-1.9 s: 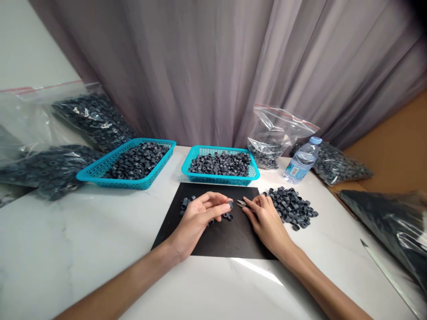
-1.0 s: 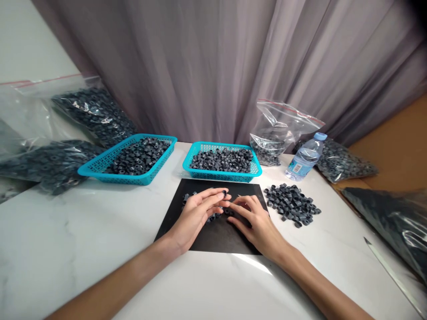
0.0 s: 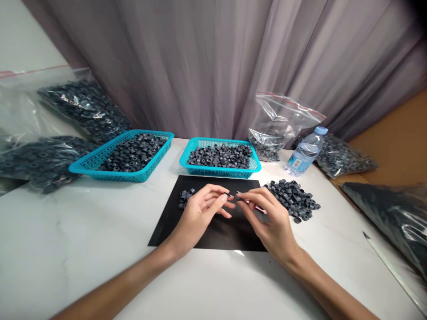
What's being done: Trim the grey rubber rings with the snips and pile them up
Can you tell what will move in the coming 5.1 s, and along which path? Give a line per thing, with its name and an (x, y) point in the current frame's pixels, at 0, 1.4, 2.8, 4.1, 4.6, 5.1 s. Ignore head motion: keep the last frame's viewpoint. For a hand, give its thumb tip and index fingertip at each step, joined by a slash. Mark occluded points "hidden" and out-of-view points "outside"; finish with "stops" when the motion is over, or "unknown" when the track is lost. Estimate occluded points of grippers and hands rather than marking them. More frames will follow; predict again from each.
left hand: (228, 196)/(228, 195) (228, 194)/(230, 194) (234, 203)/(232, 195) (236, 206)/(242, 196) (229, 194)/(240, 196) (235, 201)/(243, 197)
right hand: (245, 205)/(238, 200) (238, 207)/(237, 206) (244, 208)/(239, 199) (245, 205)/(242, 202) (247, 203)/(245, 199) (240, 212)/(239, 200)

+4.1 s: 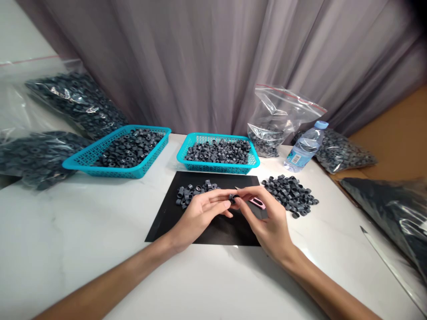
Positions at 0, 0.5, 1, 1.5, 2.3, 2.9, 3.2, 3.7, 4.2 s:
left hand: (233, 202)/(239, 191) (225, 189)/(237, 192) (232, 197)/(240, 192) (231, 194)/(243, 193) (227, 192)/(226, 198) (227, 196)/(231, 191) (228, 194)/(228, 193) (231, 197)/(230, 194) (213, 179)/(217, 182)
right hand: (242, 201)/(239, 197) (244, 199)/(242, 195) (237, 207)/(236, 196) (238, 206)/(236, 196) (238, 203)/(233, 205) (240, 199)/(240, 196) (243, 198)/(240, 195) (241, 202)/(235, 193) (242, 198)/(240, 200)

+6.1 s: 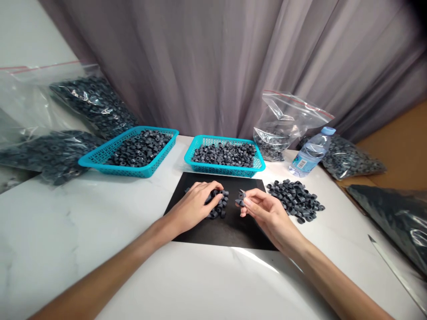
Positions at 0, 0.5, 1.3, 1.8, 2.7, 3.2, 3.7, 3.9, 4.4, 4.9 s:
grey rubber ring: (240, 203) (244, 200) (244, 203) (242, 201) (245, 201) (246, 199) (243, 198) (244, 195) hidden hidden
grey rubber ring: hidden hidden hidden hidden (232, 197) (242, 204) (240, 202) (240, 201) (231, 204) (231, 209)
left hand: (223, 196)/(225, 193) (221, 198)/(223, 194) (232, 203)/(231, 191) (234, 208)/(238, 208) (238, 206)/(238, 196) (239, 208)/(240, 206) (237, 205)/(238, 205) (237, 206)/(239, 202) (233, 207)/(236, 204) (234, 215)/(239, 209)
right hand: (246, 201)/(244, 202) (248, 197)/(246, 201) (247, 198)/(247, 202) (244, 200)/(243, 206) (251, 197)/(250, 197) (250, 199)/(247, 202) (248, 199)/(245, 203) (248, 197)/(245, 200) (290, 155)/(288, 161) (292, 94)/(290, 100)

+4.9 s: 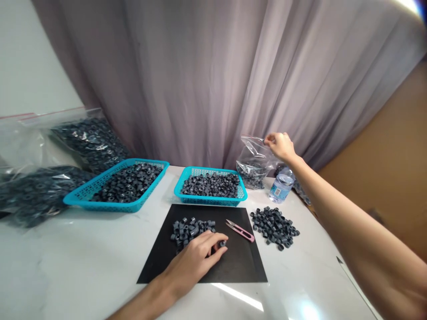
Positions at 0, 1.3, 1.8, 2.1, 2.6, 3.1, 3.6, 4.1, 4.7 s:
grey rubber ring: (222, 244) (230, 239) (227, 233) (228, 234) (228, 235) (228, 235) (229, 235) (228, 235) hidden
left hand: (224, 250)/(230, 243) (232, 244)/(234, 235) (228, 239)/(229, 230) (230, 239)/(229, 230) (230, 241)/(229, 232) (231, 242)/(230, 234) (231, 242)/(230, 233) (231, 240)/(230, 233) (209, 218)/(207, 214)
right hand: (266, 140)/(266, 143) (250, 226)/(246, 228) (248, 238)/(239, 222) (246, 241)/(235, 226) (245, 240)/(234, 225) (245, 240)/(234, 226) (247, 239)/(238, 224) (245, 229)/(241, 216) (240, 233)/(239, 233)

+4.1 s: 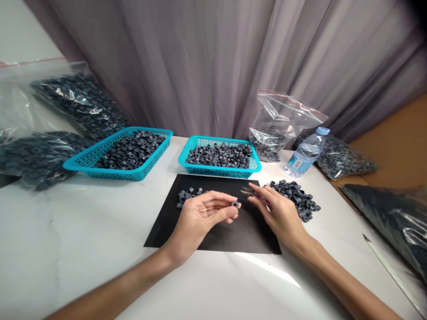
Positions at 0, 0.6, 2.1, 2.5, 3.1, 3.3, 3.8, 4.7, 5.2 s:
pink thread snips: (255, 196) (247, 203) (238, 204) stops
left hand: (238, 210)/(237, 202) (212, 187)/(209, 182) (209, 195)/(207, 199) (203, 194)/(208, 196) (207, 201)/(211, 201) (209, 196)/(209, 197) (223, 192)/(231, 190) (230, 200)/(228, 193) (221, 186)/(226, 190)
right hand: (253, 199)/(249, 186) (247, 203)/(245, 203) (302, 96)/(303, 97) (290, 105)/(288, 114) (227, 197)/(211, 194) (221, 193)/(208, 189) (223, 198)/(223, 205) (229, 194)/(227, 195) (239, 185)/(240, 184)

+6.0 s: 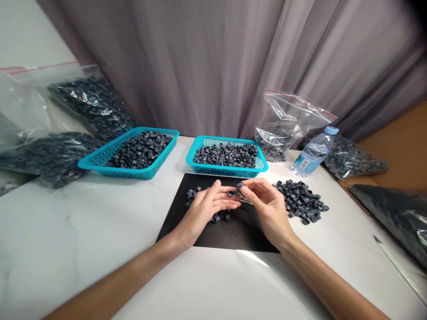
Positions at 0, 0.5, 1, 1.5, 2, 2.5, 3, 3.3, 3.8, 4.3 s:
grey rubber ring: (230, 195) (229, 195) (227, 194) (224, 194) (218, 195) (211, 197) (222, 205) stops
grey rubber ring: (240, 188) (237, 190) (239, 189) (233, 196) (229, 198) (226, 204) (224, 209) stops
left hand: (222, 179)/(236, 191) (222, 181)/(234, 188) (240, 198)/(235, 191) (239, 201)/(232, 194) (231, 202)/(235, 198) (221, 188)/(224, 191) (223, 180)/(238, 194) (237, 195)/(244, 202) (231, 196)/(242, 195) (227, 192)/(243, 197)
right hand: (245, 190)/(244, 186) (240, 193)/(241, 190) (247, 189)/(246, 184) (247, 188)/(245, 187) (237, 198)/(230, 194) (241, 205)/(230, 201) (243, 194)/(241, 191) (235, 202)/(233, 200) (253, 185)/(249, 184) (245, 193)/(241, 188)

